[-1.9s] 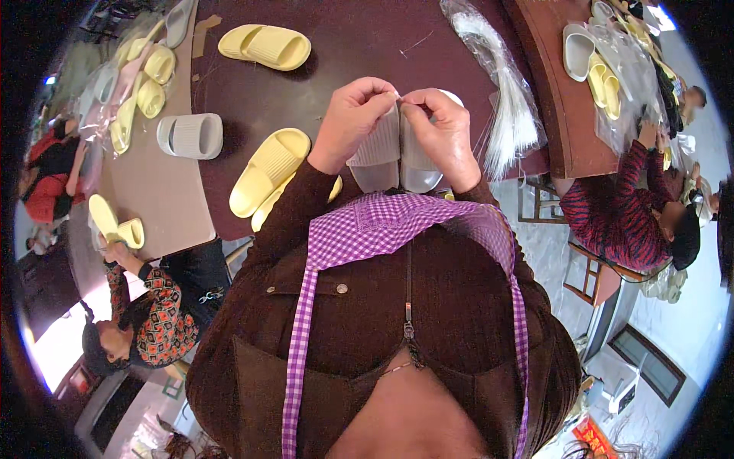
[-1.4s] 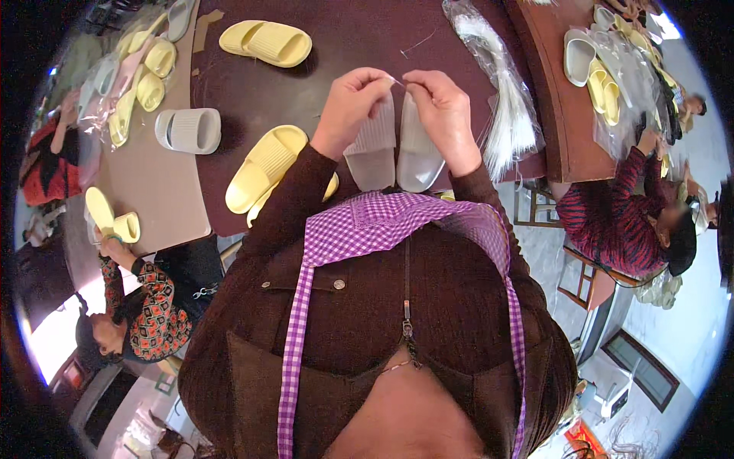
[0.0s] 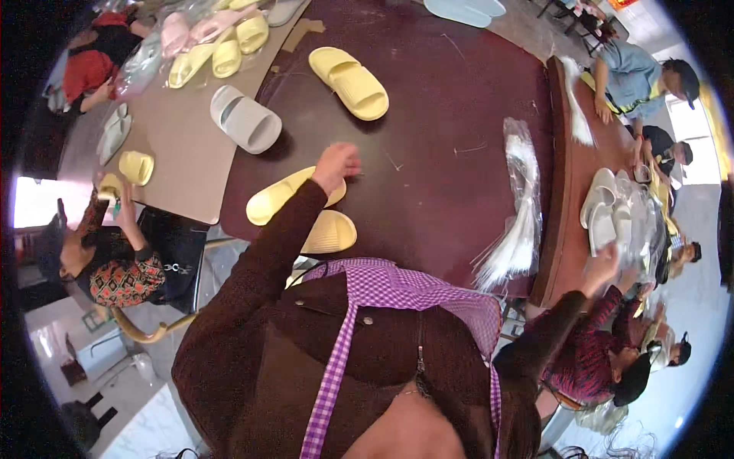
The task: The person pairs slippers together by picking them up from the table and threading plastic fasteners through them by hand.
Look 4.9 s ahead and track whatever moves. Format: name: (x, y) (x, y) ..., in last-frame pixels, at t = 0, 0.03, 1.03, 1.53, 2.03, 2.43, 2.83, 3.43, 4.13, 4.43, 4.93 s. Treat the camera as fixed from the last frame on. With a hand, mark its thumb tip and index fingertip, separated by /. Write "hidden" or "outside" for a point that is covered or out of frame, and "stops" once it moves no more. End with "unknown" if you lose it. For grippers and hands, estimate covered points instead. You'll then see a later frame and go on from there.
yellow slipper: (359, 91) (359, 91) (414, 211) (402, 213) (386, 195) (404, 205) (400, 193) stops
yellow slipper: (333, 67) (333, 67) (463, 187) (459, 220) (471, 237) (442, 214) stops
thin plastic fastener: hidden hidden hidden hidden hidden hidden (478, 251) (478, 247) (452, 280) (452, 286) (487, 282)
left hand: (354, 150)/(353, 148) (355, 142)/(355, 142) (375, 217)/(380, 215) (366, 197)/(372, 196) (376, 143)/(384, 140) (412, 188)/(423, 181) (413, 248)/(422, 243) (405, 248)/(409, 242) (417, 245)/(424, 239) (458, 255)/(467, 251) (432, 261)/(430, 256)
right hand: (606, 244)/(609, 242) (592, 242)/(594, 239) (501, 208)/(494, 202) (480, 237)/(477, 234) (512, 218)/(512, 214) (502, 252)/(501, 249) (489, 242)/(490, 245) (488, 240)/(488, 246) (459, 280)/(457, 283) (454, 295)/(454, 296) (488, 286)/(491, 284)

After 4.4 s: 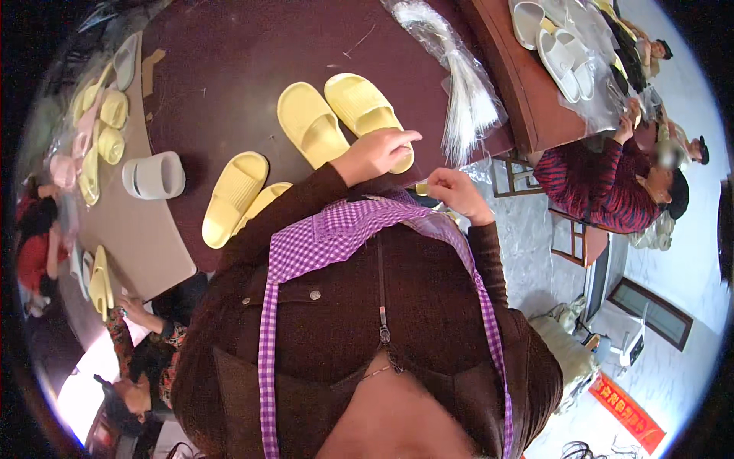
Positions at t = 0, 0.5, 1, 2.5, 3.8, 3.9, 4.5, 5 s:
yellow slipper: (366, 115) (366, 115) (363, 119) (355, 138) stops
thin plastic fastener: (422, 181) (456, 157) (373, 144) (365, 68) (314, 79) (319, 80) (333, 97) (345, 95)
left hand: (406, 149)/(413, 139) (384, 171)/(381, 167) (362, 197)/(356, 194) (355, 133)/(349, 138) (347, 136)/(343, 131) (327, 126)/(324, 118) (327, 90)/(332, 88) (330, 95)/(339, 95)
right hand: (430, 189)/(431, 190) (460, 161)/(463, 157) (382, 146)/(380, 141) (363, 74)/(370, 73) (319, 88)/(317, 89) (324, 90)/(323, 91) (339, 108)/(337, 106) (355, 103)/(351, 102)

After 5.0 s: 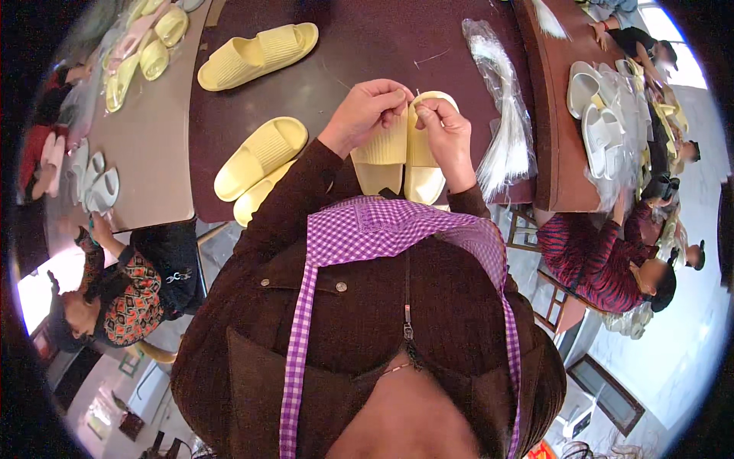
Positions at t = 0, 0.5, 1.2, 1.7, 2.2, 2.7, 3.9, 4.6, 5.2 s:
yellow slipper: (381, 147) (381, 147) (381, 147) (381, 147) (381, 147) (380, 127) (607, 127) stops
yellow slipper: (428, 151) (428, 151) (428, 151) (428, 151) (417, 144) (428, 126) (633, 127) stops
yellow slipper: (237, 63) (237, 63) (237, 63) (237, 63) (237, 63) (241, 62) (331, 81) (375, 119) (375, 119)
yellow slipper: (283, 45) (283, 45) (283, 45) (283, 45) (283, 45) (284, 45) (444, 117) (432, 146) (432, 146)
left hand: (401, 94)/(410, 97) (409, 102)/(415, 106) (410, 106)/(413, 109) (415, 109)/(416, 114) (328, 75)/(320, 64) (225, 73)/(224, 78) (290, 98)/(291, 97) (352, 117)/(357, 104) (363, 137)/(368, 134)
right hand: (421, 110)/(418, 107) (425, 117)/(426, 113) (425, 118)/(425, 117) (426, 113)/(424, 111) (421, 157)/(423, 152) (395, 130)/(404, 135) (488, 134)/(478, 134) (511, 145)/(510, 143) (486, 193)/(488, 195)

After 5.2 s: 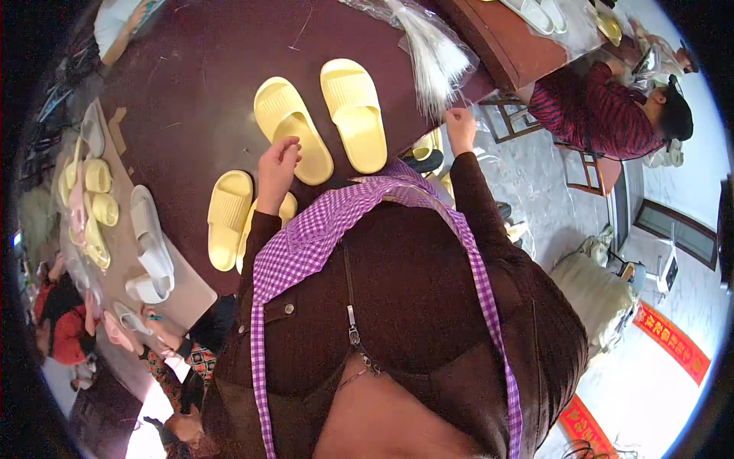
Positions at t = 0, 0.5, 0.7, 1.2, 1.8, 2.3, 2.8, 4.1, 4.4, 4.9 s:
yellow slipper: (353, 115) (353, 115) (353, 115) (353, 115) (353, 115) (353, 115) (353, 115) (350, 115) (349, 111) (322, 116)
bag of plastic fasteners: (427, 40) (427, 40) (427, 40) (427, 40) (427, 40) (411, 29) (419, 27) (413, 18) stops
thin plastic fastener: (445, 112) (447, 113) (453, 122) (466, 118) (428, 89) (373, 63) (297, 126) hidden hidden (365, 58)
left hand: (292, 146)/(296, 140) (300, 154)/(304, 149) (298, 155)/(303, 148) (358, 123)/(361, 114) (417, 89)/(420, 83) (387, 85)/(390, 86) (282, 123)/(286, 119) (328, 176)/(326, 171) (332, 147)/(327, 146) (335, 131)/(330, 132)
right hand: (447, 111)/(451, 110) (447, 114)/(451, 115) (453, 125)/(457, 127) (471, 123)/(470, 127) (448, 102)/(447, 105) (410, 62)/(419, 55) (421, 55)/(431, 46) (365, 125)/(368, 128) (360, 110)/(359, 105) (372, 62)/(378, 61)

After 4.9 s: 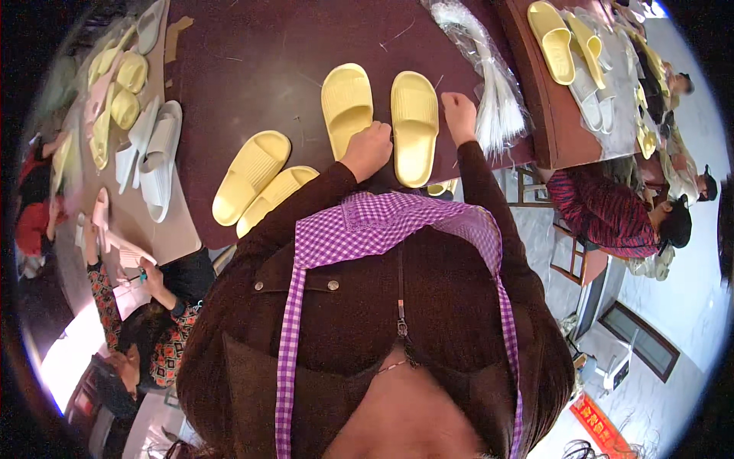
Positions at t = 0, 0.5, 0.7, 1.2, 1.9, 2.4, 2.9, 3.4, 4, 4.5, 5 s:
yellow slipper: (347, 112) (347, 112) (347, 112) (349, 118) (347, 115) (351, 134) (351, 134) (351, 134) (351, 134) (351, 134) (357, 142)
yellow slipper: (414, 127) (414, 127) (414, 127) (414, 127) (414, 127) (414, 127) (414, 127) (414, 127) (414, 127) (414, 127) (399, 129)
thin plastic fastener: (439, 87) (437, 79) (436, 80) (414, 73) (366, 68) (372, 72) (397, 69) (388, 80) (386, 87) (387, 90) hidden
left hand: (388, 140)/(384, 139) (409, 161)/(407, 156) (413, 167)/(413, 162) (360, 133)/(365, 126) (365, 129)/(367, 124) (370, 81)/(370, 73) (370, 78)/(371, 78) (379, 79)/(381, 78) (377, 81)/(384, 84) (381, 85)/(386, 88) (375, 85)/(375, 75)
right hand: (444, 94)/(448, 95) (435, 84)/(438, 85) (435, 84)/(438, 84) (416, 79)/(417, 77) (370, 74)/(367, 71) (376, 75)/(374, 72) (399, 78)/(396, 74) (395, 89)/(392, 83) (393, 95)/(391, 89) (394, 95)/(393, 92) (405, 84)/(406, 80)

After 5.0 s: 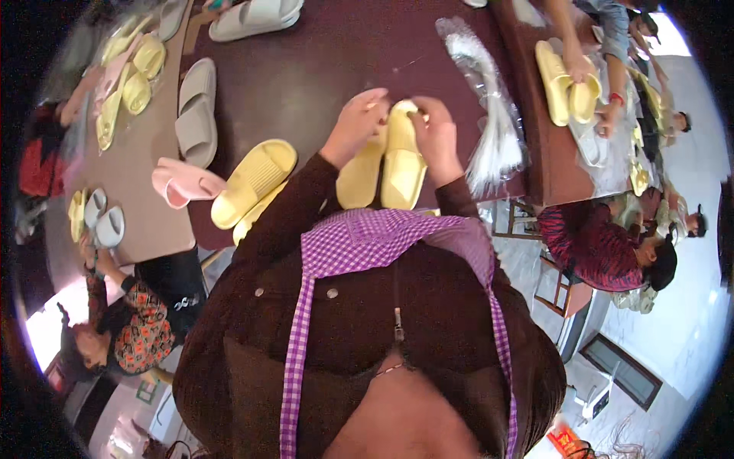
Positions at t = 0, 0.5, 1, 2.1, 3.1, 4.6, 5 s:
yellow slipper: (361, 163) (351, 149) (440, 121) (459, 115) (529, 42) stops
yellow slipper: (404, 155) (402, 143) (447, 102) (468, 80) (547, 86) (547, 86) hidden
pink slipper: (195, 182) (195, 182) (195, 182) (195, 182) (272, 127) (298, 109) (356, 140)
pink slipper: (170, 187) (170, 187) (170, 187) (170, 187) (290, 82) (471, 164) (415, 136)
left hand: (384, 109)/(384, 100) (323, 150)/(323, 139) (292, 147)/(289, 135) (175, 218)/(172, 217) (235, 121)/(237, 111) (252, 94)/(259, 97) (334, 93)/(332, 85)
right hand: (413, 111)/(415, 108) (377, 151)/(391, 148) (462, 109)/(469, 108) (471, 96)/(470, 91) (382, 102)/(380, 94) (513, 174)/(508, 171) (446, 99)/(447, 95)

